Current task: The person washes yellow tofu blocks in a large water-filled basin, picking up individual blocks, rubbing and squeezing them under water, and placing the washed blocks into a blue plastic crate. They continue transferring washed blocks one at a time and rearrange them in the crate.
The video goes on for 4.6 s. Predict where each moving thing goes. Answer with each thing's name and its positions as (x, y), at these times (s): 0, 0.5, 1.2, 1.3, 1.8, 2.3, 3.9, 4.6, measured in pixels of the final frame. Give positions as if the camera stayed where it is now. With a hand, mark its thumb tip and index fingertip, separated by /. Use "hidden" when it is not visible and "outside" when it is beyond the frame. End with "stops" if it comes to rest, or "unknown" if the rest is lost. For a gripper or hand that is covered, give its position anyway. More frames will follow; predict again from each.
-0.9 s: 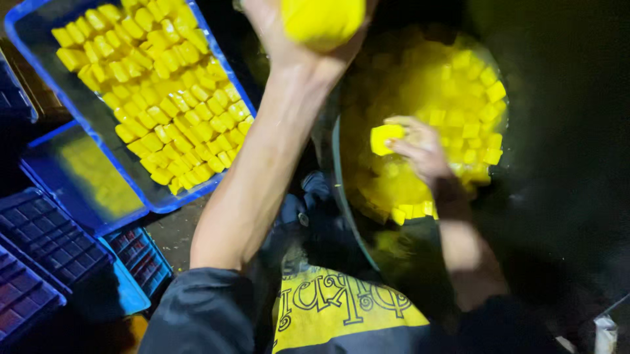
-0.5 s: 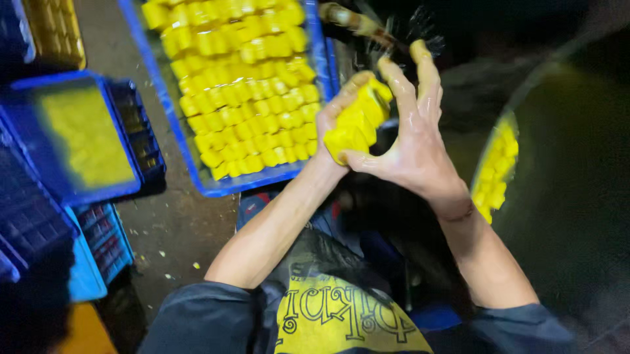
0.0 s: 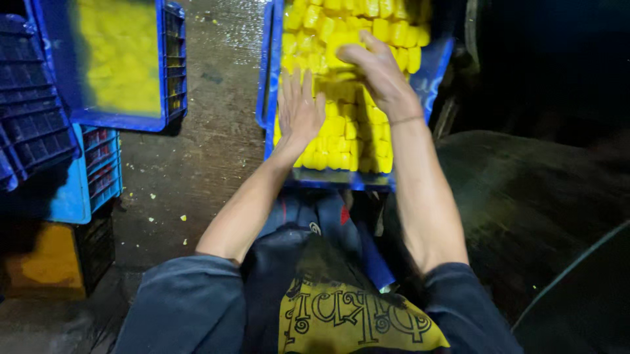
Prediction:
left hand: (326, 90)/(309, 69) (323, 113)/(308, 80) (450, 238)/(453, 237) (419, 222)/(421, 220) (404, 219)/(403, 216) (462, 233)/(466, 229) unknown
right hand: (330, 54)/(342, 38) (347, 105)/(348, 87) (441, 245)/(444, 236) (438, 236)/(437, 228) (455, 228)/(456, 225) (497, 201)/(506, 196) (510, 240)/(513, 218) (455, 149)/(461, 120)

